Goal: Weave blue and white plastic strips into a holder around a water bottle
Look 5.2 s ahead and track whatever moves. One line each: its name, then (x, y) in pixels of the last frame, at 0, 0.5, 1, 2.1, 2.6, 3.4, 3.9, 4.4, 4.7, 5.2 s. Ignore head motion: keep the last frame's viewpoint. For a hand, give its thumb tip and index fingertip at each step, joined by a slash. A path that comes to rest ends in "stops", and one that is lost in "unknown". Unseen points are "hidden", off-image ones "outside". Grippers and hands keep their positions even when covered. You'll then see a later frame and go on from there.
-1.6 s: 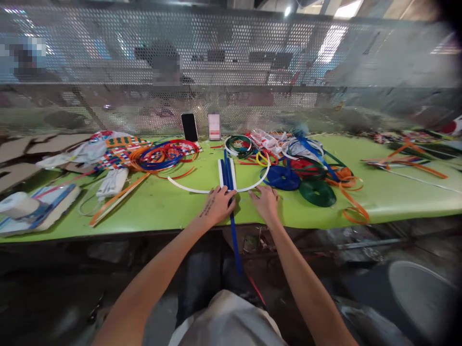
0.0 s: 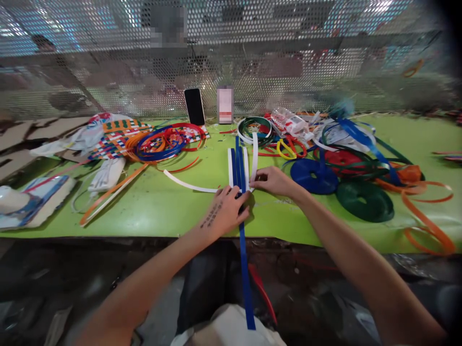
right hand: (248, 186)/(252, 186) (249, 188)/(254, 185) (250, 190)/(255, 186) (245, 188)/(254, 186) (250, 189)/(256, 188) (247, 188)/(254, 186) (245, 186)/(251, 176) (251, 184)/(247, 185) (252, 184)/(248, 185) (251, 183)/(252, 171)

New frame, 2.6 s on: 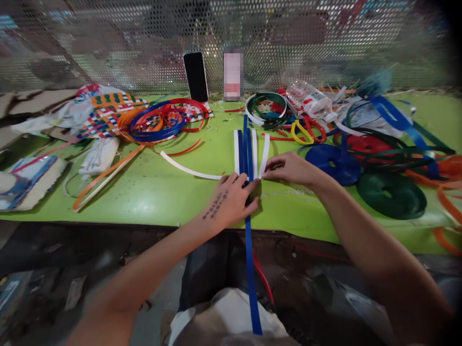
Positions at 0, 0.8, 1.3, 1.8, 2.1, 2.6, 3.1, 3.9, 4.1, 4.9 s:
left hand: (257, 197)/(258, 180) (256, 197)/(258, 181) (256, 196)/(258, 181) (256, 197)/(259, 181) (257, 198)/(258, 182) (257, 198)/(258, 182) (256, 198)/(258, 181) (264, 200)/(260, 181) (264, 199)/(260, 182) (246, 174)/(261, 168)
right hand: (258, 177)/(264, 176) (254, 175)/(263, 173) (253, 173)/(259, 162) (260, 171)/(255, 172) (260, 171)/(255, 172) (259, 170)/(261, 157) (255, 178)/(265, 176) (257, 179)/(273, 180) (254, 181)/(268, 181) (253, 180)/(267, 181)

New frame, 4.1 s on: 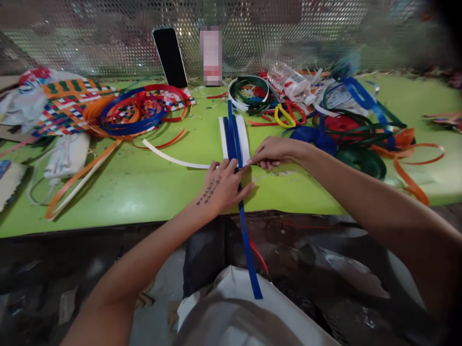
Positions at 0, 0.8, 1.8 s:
left hand: (254, 185)/(249, 169) (235, 163)/(249, 155) (235, 167)/(254, 159)

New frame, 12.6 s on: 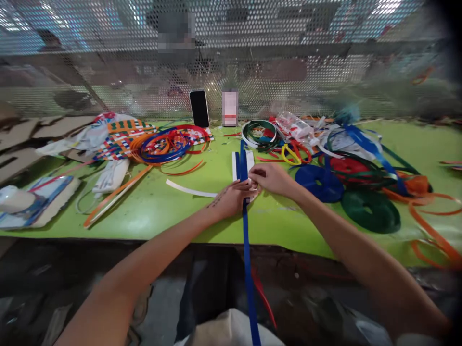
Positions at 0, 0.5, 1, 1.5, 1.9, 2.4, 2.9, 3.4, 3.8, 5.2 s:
long white plastic strip: (252, 187) (251, 189) (249, 194) (252, 190) (253, 192) (251, 192) (251, 191) (251, 193) (248, 196) (240, 198)
clear plastic water bottle: (297, 128) (297, 128) (297, 128) (297, 128) (297, 128) (297, 128) (251, 149) (250, 162) stops
right hand: (251, 177)/(251, 182) (252, 181)/(249, 185) (244, 181)/(238, 182) (223, 156)/(233, 166) (238, 152)/(244, 161) (294, 135)/(309, 127) (264, 157)/(264, 141) (259, 171)/(252, 156) (250, 181)/(245, 185) (246, 180)/(247, 182)

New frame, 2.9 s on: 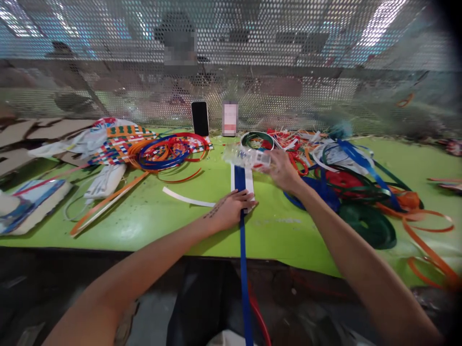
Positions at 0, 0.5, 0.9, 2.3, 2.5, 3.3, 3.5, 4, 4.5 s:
long white plastic strip: (249, 201) (249, 202) (246, 206) (238, 207) (238, 207) (228, 207) (229, 205) (232, 201) (228, 202)
clear plastic water bottle: (250, 159) (248, 172) stops
right hand: (262, 167)/(262, 152) (257, 181)/(251, 165) (248, 191)/(243, 194) (244, 190)/(245, 192) (244, 190)/(243, 191) (238, 211)/(231, 211) stops

